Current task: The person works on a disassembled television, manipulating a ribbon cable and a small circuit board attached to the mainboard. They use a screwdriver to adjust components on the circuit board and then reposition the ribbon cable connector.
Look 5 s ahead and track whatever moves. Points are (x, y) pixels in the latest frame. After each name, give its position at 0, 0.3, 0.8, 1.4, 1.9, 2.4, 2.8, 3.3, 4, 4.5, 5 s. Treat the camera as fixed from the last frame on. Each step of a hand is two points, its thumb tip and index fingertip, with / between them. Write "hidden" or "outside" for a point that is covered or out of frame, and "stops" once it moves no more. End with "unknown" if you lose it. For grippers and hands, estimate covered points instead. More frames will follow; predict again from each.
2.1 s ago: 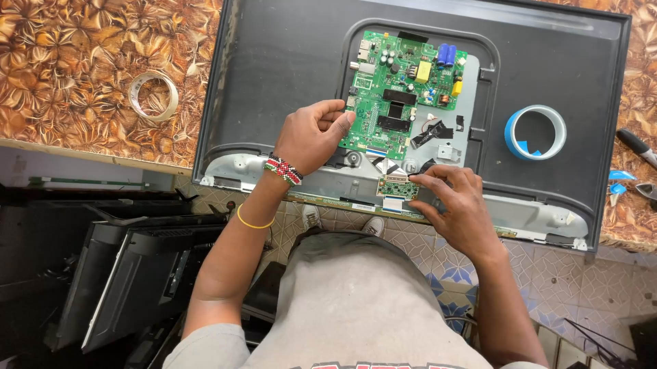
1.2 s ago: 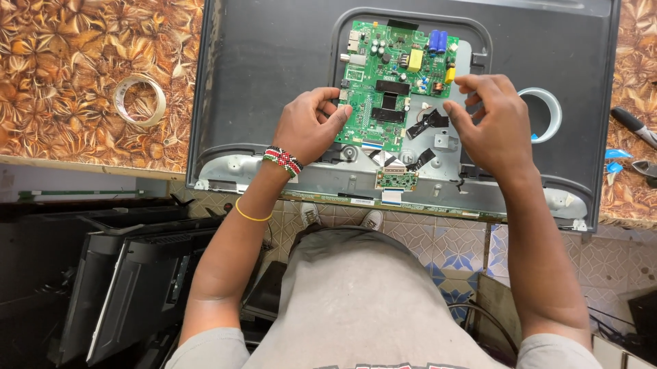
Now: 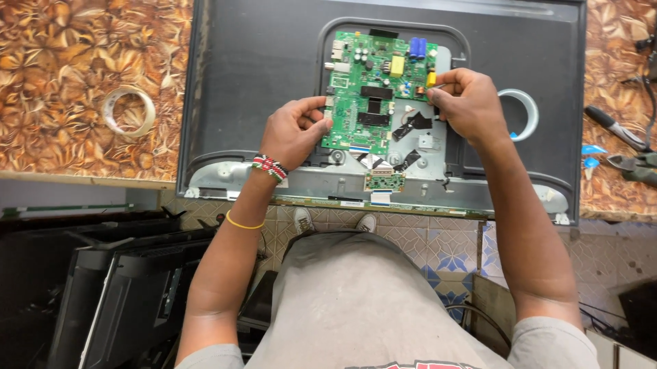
left hand: (329, 124)/(323, 101) (329, 124)/(323, 102) (332, 125)/(325, 104) (335, 131)/(325, 112) (335, 132)/(327, 116) (337, 132)/(330, 115) (338, 132)/(332, 115) (339, 132)/(333, 116) (339, 129)/(332, 111) stops

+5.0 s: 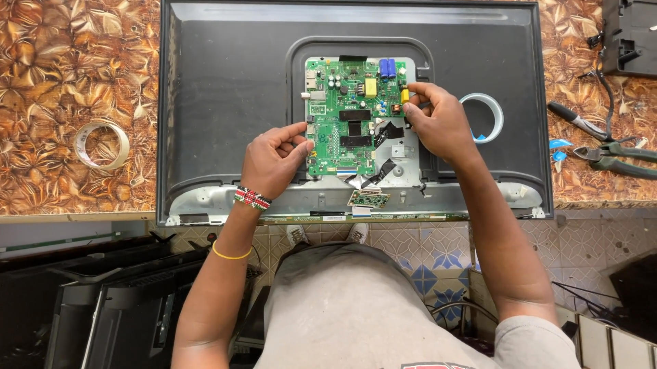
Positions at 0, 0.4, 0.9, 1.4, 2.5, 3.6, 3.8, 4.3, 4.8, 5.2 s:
large green mainboard: (353, 113) (352, 110) (348, 113) (350, 118) (352, 118) (350, 134) stops
long narrow circuit board strip: (335, 218) (335, 218) (335, 218) (335, 218) (335, 218) (335, 218) (335, 218) (335, 212) (330, 207) (333, 198)
left hand: (311, 145)/(305, 126) (314, 173)/(301, 147) (310, 180)/(303, 166) (308, 174)/(305, 167) (312, 173)/(306, 161) (345, 229)/(354, 228) (345, 226)/(356, 229) (345, 224)/(355, 229) (345, 223)/(352, 231) (353, 239)/(356, 239)
right hand: (409, 107)/(409, 87) (399, 171)/(399, 148) (407, 183)/(402, 177) (390, 183)/(385, 175) (377, 175)/(374, 164) (377, 199)/(379, 186) (377, 198)/(379, 192) stops

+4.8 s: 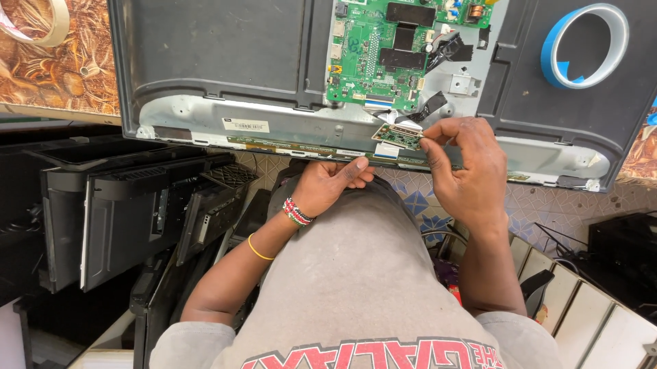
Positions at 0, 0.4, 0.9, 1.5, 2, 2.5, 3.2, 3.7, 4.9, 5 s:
long narrow circuit board strip: (359, 155) (382, 169) (382, 169) (382, 169) (382, 169) (382, 169) (351, 161) (361, 161) (366, 164) (366, 164)
left hand: (366, 164)/(371, 171) (375, 189)/(378, 189) (383, 167)/(381, 153) (379, 155)/(375, 155) (378, 162)/(381, 156) (348, 179)/(370, 179) (357, 172)/(368, 170) (361, 157)/(353, 148) (362, 157)/(372, 144) (363, 157)/(374, 140)
right hand: (423, 137)/(429, 134) (422, 140)/(426, 136) (425, 139)/(432, 135) (426, 138)/(431, 136) (418, 139)/(423, 135) (418, 138)/(419, 135) (418, 140)/(423, 135) (419, 135)/(421, 129) (413, 136)/(408, 137) (415, 135)/(410, 136)

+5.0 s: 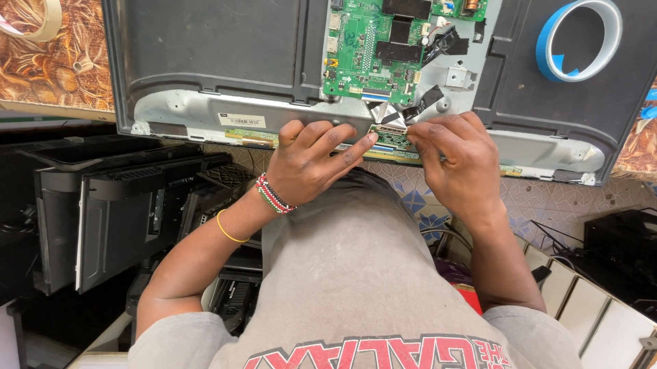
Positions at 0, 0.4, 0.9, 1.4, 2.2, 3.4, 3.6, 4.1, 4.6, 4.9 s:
left hand: (363, 152)/(374, 134) (367, 154)/(375, 130) (366, 154)/(375, 127) (366, 154)/(375, 127) (364, 152)/(376, 126) (373, 143)/(386, 124) (373, 144)/(388, 125) (363, 136)/(381, 125) (361, 191)/(372, 188) (351, 162)/(362, 168)
right hand: (415, 129)/(410, 130) (413, 127)/(412, 126) (409, 125)/(407, 121) (404, 133)/(409, 127) (450, 147)/(460, 140) (516, 152)/(520, 156) (431, 154)/(436, 150) (416, 145)/(420, 144) (408, 151)/(414, 143) (385, 154)/(396, 137)

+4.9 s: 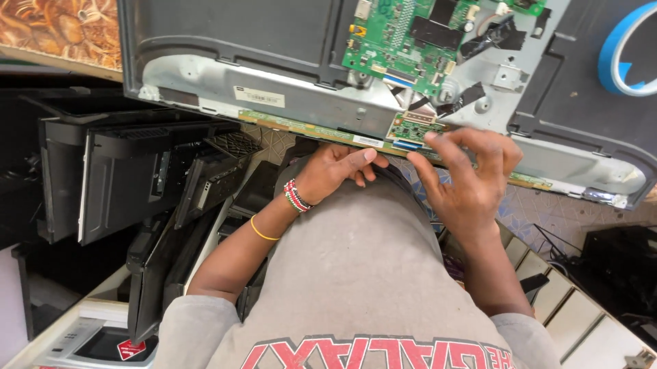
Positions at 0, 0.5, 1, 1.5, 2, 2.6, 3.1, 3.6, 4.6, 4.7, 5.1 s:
large green mainboard: (428, 25) (428, 25) (428, 25) (428, 25) (428, 25) (428, 25) (428, 25) (428, 25) outside outside outside
small green circuit board: (414, 129) (406, 129) (403, 119) hidden hidden (417, 132) (417, 132) (415, 132) hidden hidden hidden
long narrow circuit board strip: (384, 145) (377, 144) (379, 144) (377, 143) (364, 136) (383, 143) (382, 144) (380, 146) (379, 142) (378, 143) (373, 142)
left hand: (370, 153)/(380, 159) (360, 146)/(372, 159) (359, 147)/(366, 167) (361, 146)/(370, 165) (360, 140)/(371, 160) (361, 141)/(369, 170) (359, 139)/(373, 161) (358, 139)/(372, 162) (363, 138)/(376, 161) (363, 138)/(376, 161) (357, 137)/(367, 162)
right hand: (411, 150)/(427, 134) (370, 148)/(378, 146) (366, 143)/(379, 140) (372, 142)/(384, 141) (372, 140)/(383, 139) (417, 147)/(443, 126) (418, 142)/(436, 130) (414, 144)/(428, 129) (389, 76)/(389, 66) (390, 77)/(389, 65) (399, 88)/(395, 72)

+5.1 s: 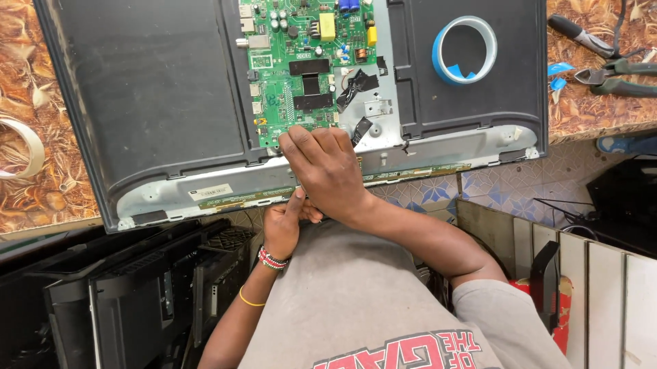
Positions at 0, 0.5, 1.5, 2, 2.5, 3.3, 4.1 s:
large green mainboard: (306, 70) (309, 73) (307, 85) stops
right hand: (292, 146)/(283, 138) (294, 146)/(288, 138) (360, 186)/(368, 168) (345, 174)/(351, 152) (343, 173)/(345, 153) (277, 149)/(278, 136) (283, 149)/(283, 141)

